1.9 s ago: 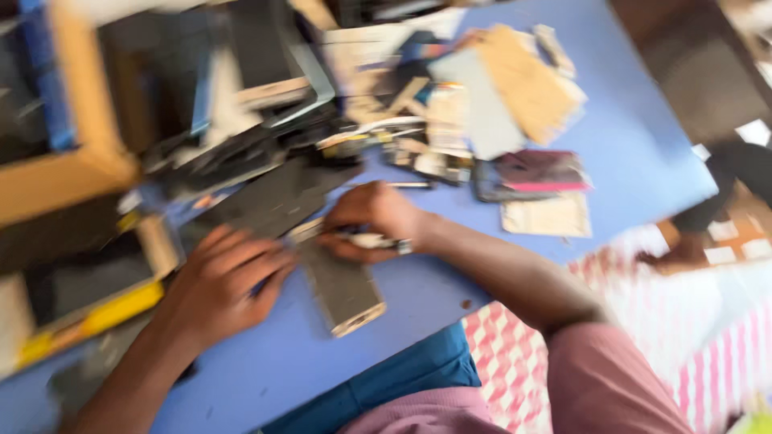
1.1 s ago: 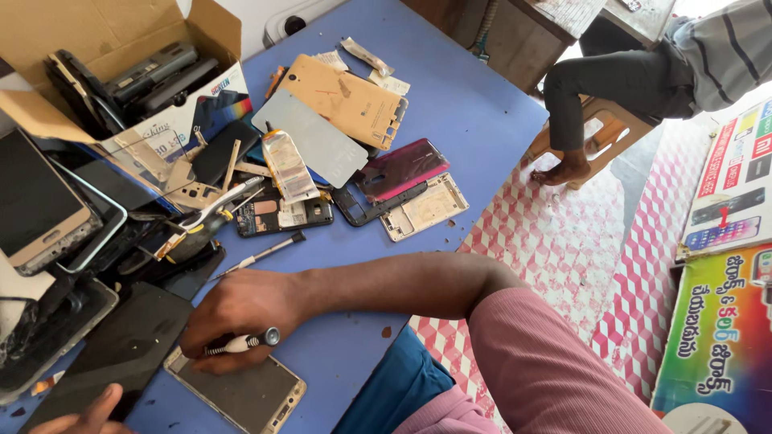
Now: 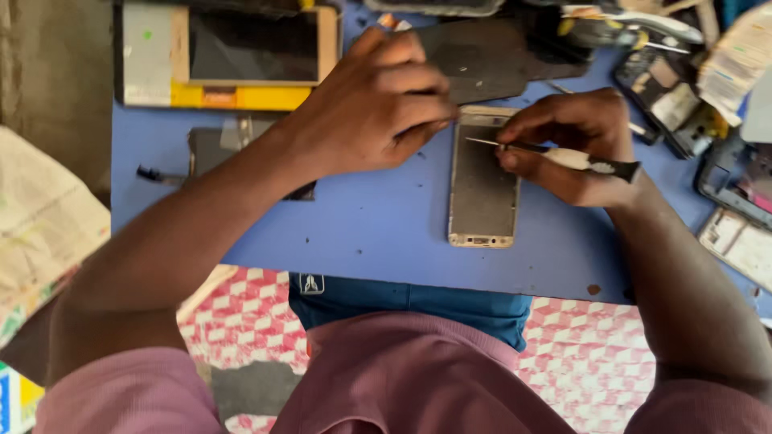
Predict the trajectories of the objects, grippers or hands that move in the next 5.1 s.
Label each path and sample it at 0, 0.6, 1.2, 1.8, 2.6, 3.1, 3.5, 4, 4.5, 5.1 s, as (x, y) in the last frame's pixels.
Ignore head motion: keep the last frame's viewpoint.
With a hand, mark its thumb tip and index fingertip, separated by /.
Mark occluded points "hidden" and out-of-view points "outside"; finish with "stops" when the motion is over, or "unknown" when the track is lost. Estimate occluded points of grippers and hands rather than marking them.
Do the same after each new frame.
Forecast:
black and white precision screwdriver: (561, 157) (549, 175) (549, 175) (552, 173) (539, 191) (568, 167) (562, 163) (560, 166) (561, 167) (558, 180)
left hand: (439, 132)/(442, 117) (444, 166)/(439, 155) (439, 164)/(446, 164) (442, 160)/(450, 162) (441, 160)/(451, 162) (447, 177)/(448, 165) (451, 176)/(451, 163) (440, 170)/(453, 165) (443, 178)/(453, 169) (458, 178)/(457, 167)
right hand: (503, 160)/(503, 142) (504, 178)/(498, 161) (503, 182)/(497, 169) (501, 190)/(505, 178) (501, 215)/(498, 200) (510, 189)/(509, 175) (509, 186)/(505, 172) (509, 192)/(512, 182) (509, 196)/(505, 184) (501, 203)/(493, 184)

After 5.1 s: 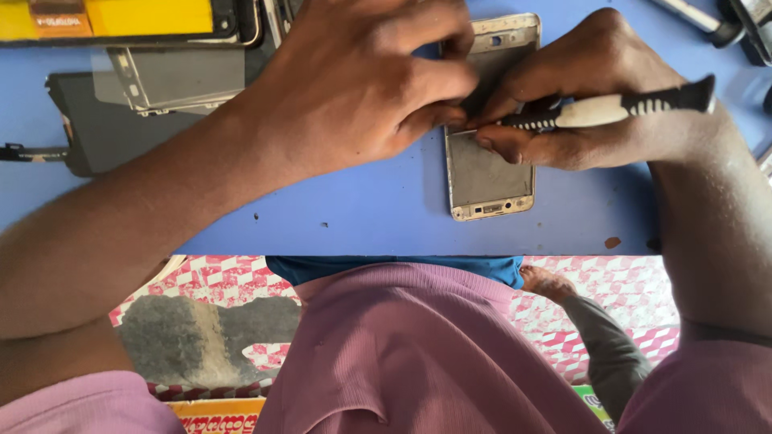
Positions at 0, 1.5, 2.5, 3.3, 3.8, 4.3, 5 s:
black and white precision screwdriver: (586, 113) (577, 165) (579, 167) (578, 164) (589, 154) (574, 173) (575, 172)
left hand: (442, 118)/(441, 103) (455, 111)/(462, 83) (458, 107)/(447, 86) (461, 111)/(458, 80) (461, 104)/(461, 84) (457, 107)/(464, 78) (463, 111)/(465, 76)
right hand: (502, 150)/(491, 124) (474, 153)/(479, 143) (472, 150)/(477, 143) (469, 153)/(472, 144) (473, 149)/(477, 136) (467, 171)/(473, 163) (466, 169)/(469, 158)

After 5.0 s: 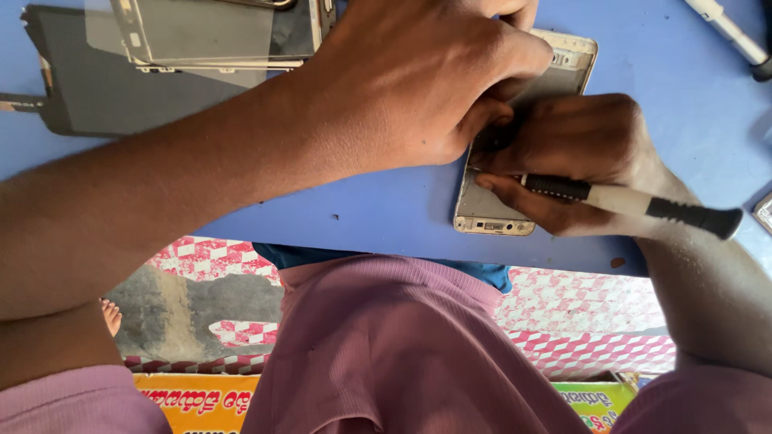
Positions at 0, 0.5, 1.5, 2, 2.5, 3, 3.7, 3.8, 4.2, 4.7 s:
black and white precision screwdriver: (608, 198) (614, 192) (617, 197) (619, 200) (545, 226) (535, 240) outside outside (749, 75) (615, 144)
gold phone frame without screen: (521, 135) (518, 134) (520, 129) (532, 119) (526, 115) (527, 114) (527, 120) (530, 122) (532, 118) (528, 109)
left hand: (499, 118)/(511, 81) (499, 110)/(506, 76) (496, 103)/(501, 62) (499, 109)/(503, 69) (496, 97)/(491, 63) (492, 98)/(472, 65) (491, 57)/(548, 28) (498, 47)/(575, 18) (489, 118)/(502, 88) (488, 114)/(473, 94)
right hand: (490, 179)/(497, 168) (492, 169)/(491, 158) (494, 166)/(497, 154) (514, 152)/(513, 139) (489, 155)/(494, 140) (504, 148)/(507, 138) (736, 11)/(732, 24) (718, 17)/(715, 22) (685, 42)/(713, 14) (589, 159)/(587, 126)

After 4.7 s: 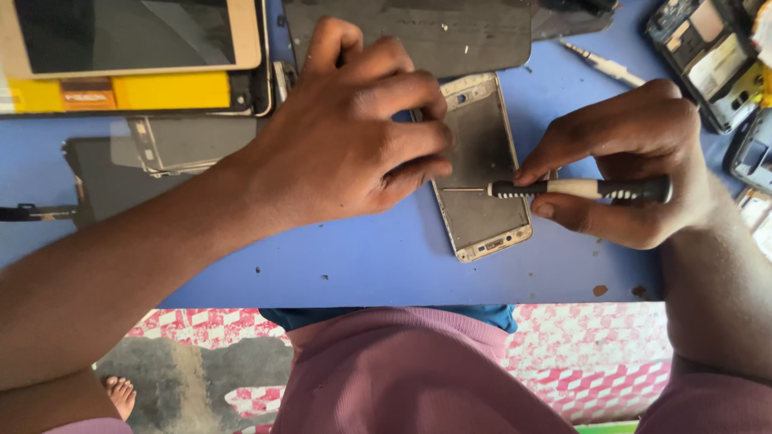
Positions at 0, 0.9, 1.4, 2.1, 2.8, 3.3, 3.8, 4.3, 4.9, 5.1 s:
black and white precision screwdriver: (564, 188) (563, 174) (559, 224) (558, 215) (571, 235) (558, 213) (557, 211) (557, 229) (554, 216) (555, 222)
left hand: (443, 174)/(426, 159) (441, 184)/(418, 141) (456, 178)/(439, 132) (453, 183)/(413, 150) (457, 183)/(415, 143) (449, 177)/(411, 148) (451, 178)/(419, 143) (460, 182)/(411, 147) stops
right hand: (546, 203)/(535, 175) (538, 186)/(524, 166) (524, 222)/(532, 220) (527, 209)/(529, 202) (547, 243)/(537, 241) (531, 219)/(518, 196) (532, 210)/(523, 195) (530, 228)/(528, 222) (526, 213)/(521, 206) (524, 223)/(523, 215)

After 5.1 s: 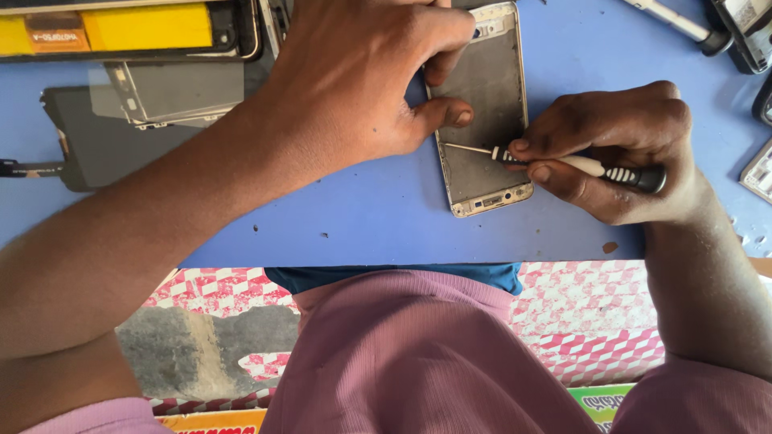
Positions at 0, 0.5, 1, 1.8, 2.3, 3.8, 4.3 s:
black and white precision screwdriver: (567, 164) (573, 153) (571, 158) (573, 173) (573, 165) (568, 178) (574, 178)
left hand: (464, 125)/(414, 84) (466, 122)/(421, 82) (465, 124)/(418, 85) (469, 125)/(427, 78) stops
right hand: (534, 167)/(533, 158) (537, 153)/(534, 145) (536, 154)/(532, 143) (536, 172)/(541, 165) (524, 163)/(522, 143) (495, 172)/(493, 158) (500, 178)/(496, 160)

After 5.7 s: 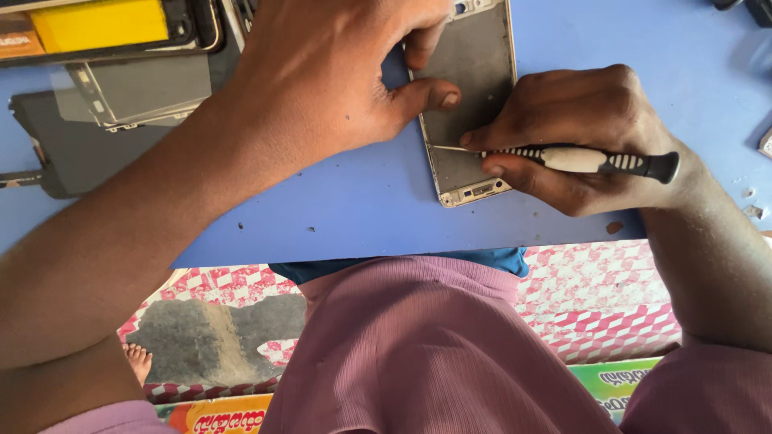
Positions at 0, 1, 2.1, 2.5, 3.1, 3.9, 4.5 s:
black and white precision screwdriver: (562, 158) (569, 142) stops
right hand: (488, 166)/(483, 146) (490, 149)/(482, 129) (491, 156)/(484, 133) (494, 152)/(485, 131) (489, 151)/(484, 133) (489, 150)/(483, 132) (490, 147)/(481, 127)

